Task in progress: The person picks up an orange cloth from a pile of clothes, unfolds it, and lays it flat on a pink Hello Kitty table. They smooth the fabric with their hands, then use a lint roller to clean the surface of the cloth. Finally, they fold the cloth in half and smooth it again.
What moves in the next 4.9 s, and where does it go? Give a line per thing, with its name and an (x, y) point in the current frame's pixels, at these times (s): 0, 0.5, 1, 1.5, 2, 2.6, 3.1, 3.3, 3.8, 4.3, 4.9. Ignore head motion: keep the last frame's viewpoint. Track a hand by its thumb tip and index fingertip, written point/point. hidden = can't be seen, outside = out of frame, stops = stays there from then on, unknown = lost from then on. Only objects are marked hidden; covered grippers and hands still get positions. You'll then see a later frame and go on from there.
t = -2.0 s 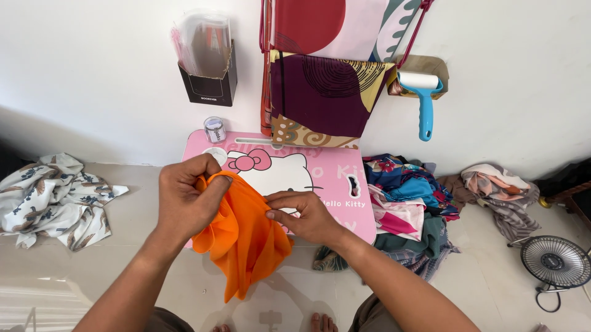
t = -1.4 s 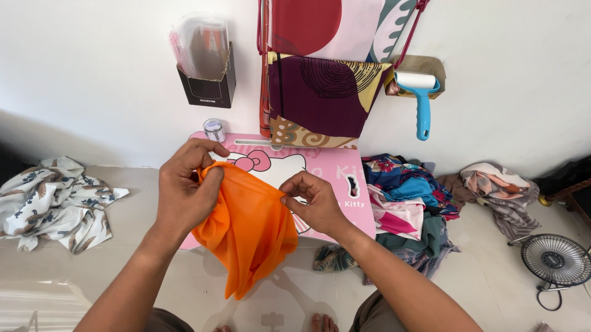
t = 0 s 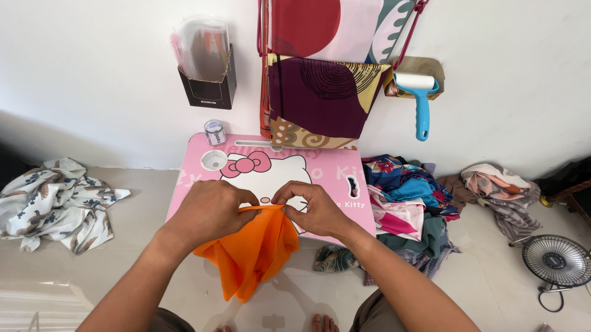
orange cloth: (249, 245) (254, 238) (249, 236) (245, 244) (246, 246) (245, 248) (242, 221) (245, 214) (248, 216) (261, 239) (266, 249)
left hand: (251, 211)/(250, 205) (255, 195)/(254, 191) (239, 183)/(238, 185) (241, 193)/(241, 196) (246, 196)/(246, 200) (246, 198)/(246, 206) (189, 166)/(194, 172) (186, 162)/(192, 169) (188, 162)/(182, 179) (267, 206)/(259, 181) (271, 208)/(270, 206)
right hand: (285, 210)/(279, 208) (287, 208)/(282, 206) (282, 207)/(273, 212) (269, 217)/(262, 213) (266, 205)/(262, 211) (261, 216)/(264, 218) (294, 198)/(292, 196) (304, 186)/(299, 181) (309, 185)/(307, 179) (295, 198)/(292, 192) (290, 208)/(286, 203)

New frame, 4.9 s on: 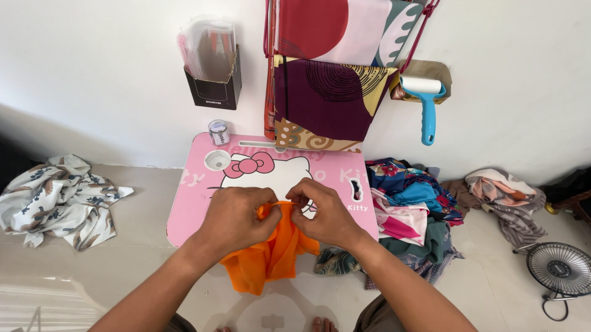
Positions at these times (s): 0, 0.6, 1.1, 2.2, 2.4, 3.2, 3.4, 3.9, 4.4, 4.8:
orange cloth: (270, 249) (257, 239) (246, 244) (240, 232) (243, 224) (243, 222) (239, 223) (228, 230) (237, 235) (238, 232)
left hand: (275, 208)/(274, 206) (244, 191)/(243, 197) (245, 190)/(246, 201) (222, 177)/(230, 186) (212, 172)/(219, 180) (207, 168)/(216, 175) (204, 163)/(212, 168) (211, 167)/(217, 172) (238, 181)/(243, 185) (228, 172)/(233, 178)
right hand: (294, 209)/(290, 203) (290, 215)/(293, 199) (269, 236)/(272, 227) (286, 227)/(283, 223) (305, 209)/(305, 198) (303, 223)/(318, 214) (290, 250)/(296, 238) (278, 224)/(289, 218) (235, 264)/(257, 247) (274, 224)/(277, 216)

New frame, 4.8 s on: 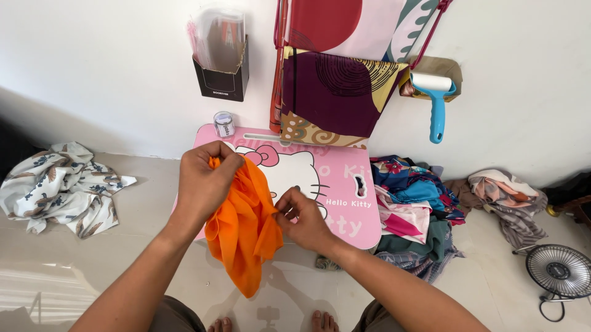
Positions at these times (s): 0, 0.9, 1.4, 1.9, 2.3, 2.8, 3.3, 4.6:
orange cloth: (244, 223) (242, 216) (239, 209) (235, 219) (236, 227) (231, 232) (240, 253) (239, 234)
left hand: (237, 163)/(242, 169) (228, 156)/(233, 162) (218, 154)/(221, 160) (229, 165)/(226, 170) (231, 181)/(228, 180) (209, 191)/(210, 188) (243, 215)/(232, 218) (207, 201)/(209, 197)
right hand: (278, 217)/(282, 210) (294, 201)/(296, 193) (306, 190)/(309, 189) (301, 194)/(294, 193) (287, 218)/(276, 203) (295, 229)/(299, 221) (283, 239)/(277, 233) (290, 236)/(283, 240)

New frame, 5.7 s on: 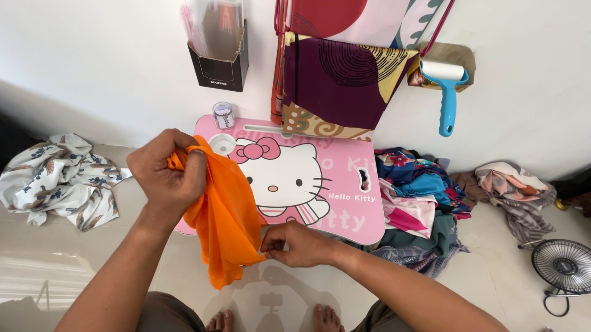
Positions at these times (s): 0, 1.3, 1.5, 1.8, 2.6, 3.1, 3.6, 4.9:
orange cloth: (224, 212) (240, 223) (239, 221) (248, 208) (249, 210) (274, 207) (277, 219) (268, 232)
left hand: (189, 150)/(195, 157) (209, 176)/(214, 178) (193, 154)/(201, 160) (179, 144)/(188, 154) (201, 161)/(208, 171) (233, 162)/(233, 172) (237, 152)/(233, 151) (280, 154)/(281, 147)
right hand: (273, 255)/(269, 255) (271, 224)/(273, 219) (298, 222)/(301, 215) (340, 197)/(340, 186) (356, 186)/(355, 177) (373, 156)/(374, 147) (350, 165)/(343, 159) (283, 175)/(291, 167)

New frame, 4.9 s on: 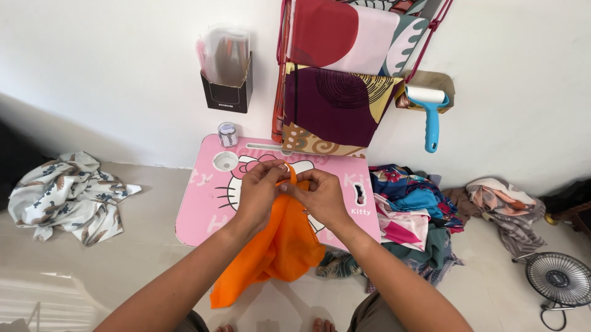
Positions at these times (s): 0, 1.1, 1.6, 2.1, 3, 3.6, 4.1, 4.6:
orange cloth: (272, 242) (276, 247) (271, 255) stops
left hand: (284, 169)/(285, 163) (294, 204)/(297, 201) (299, 218)/(302, 215) (295, 216)/(296, 216) (295, 213)/(299, 210) (297, 211)/(300, 206) stops
right hand: (286, 189)/(294, 182) (312, 203)/(307, 194) (307, 208)/(304, 191) (308, 209)/(309, 194) (305, 207)/(307, 200) stops

